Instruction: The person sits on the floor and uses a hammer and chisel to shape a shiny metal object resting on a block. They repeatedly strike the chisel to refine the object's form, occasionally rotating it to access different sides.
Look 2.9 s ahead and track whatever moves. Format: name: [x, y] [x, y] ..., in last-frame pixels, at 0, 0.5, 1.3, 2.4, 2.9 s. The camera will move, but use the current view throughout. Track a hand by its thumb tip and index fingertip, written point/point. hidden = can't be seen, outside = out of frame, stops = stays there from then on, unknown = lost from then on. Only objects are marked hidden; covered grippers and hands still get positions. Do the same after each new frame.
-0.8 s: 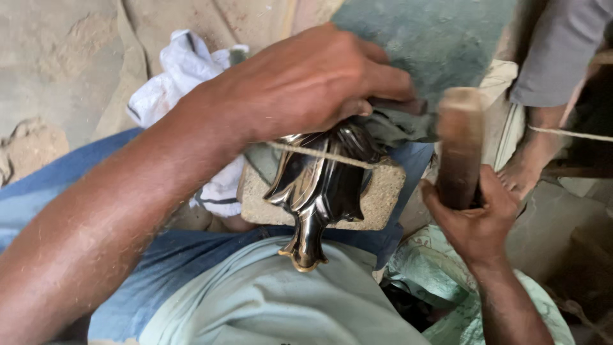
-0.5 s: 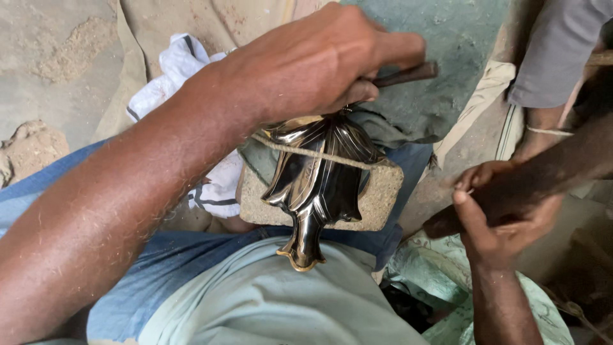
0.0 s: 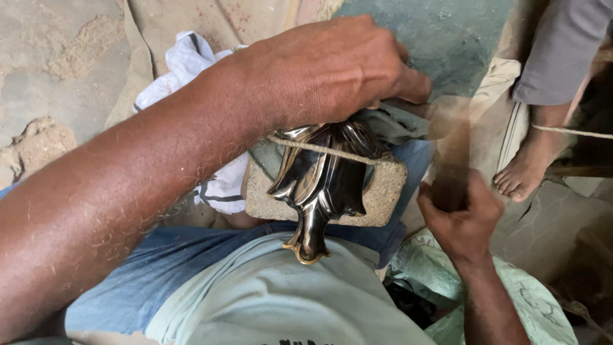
wooden mallet stick: [450, 153] [482, 120] [521, 27] outside outside
dark metal chisel: [402, 106] [386, 83] [354, 52] [359, 55] [368, 58]
left hand: [387, 90]/[423, 90] [373, 105]/[415, 68] [355, 76]/[354, 26] [360, 79]/[361, 27] [361, 86]/[373, 36]
right hand: [425, 185]/[445, 182] [452, 172]/[484, 161] [514, 102]/[540, 61] [540, 96]/[565, 77] [542, 125]/[567, 114]

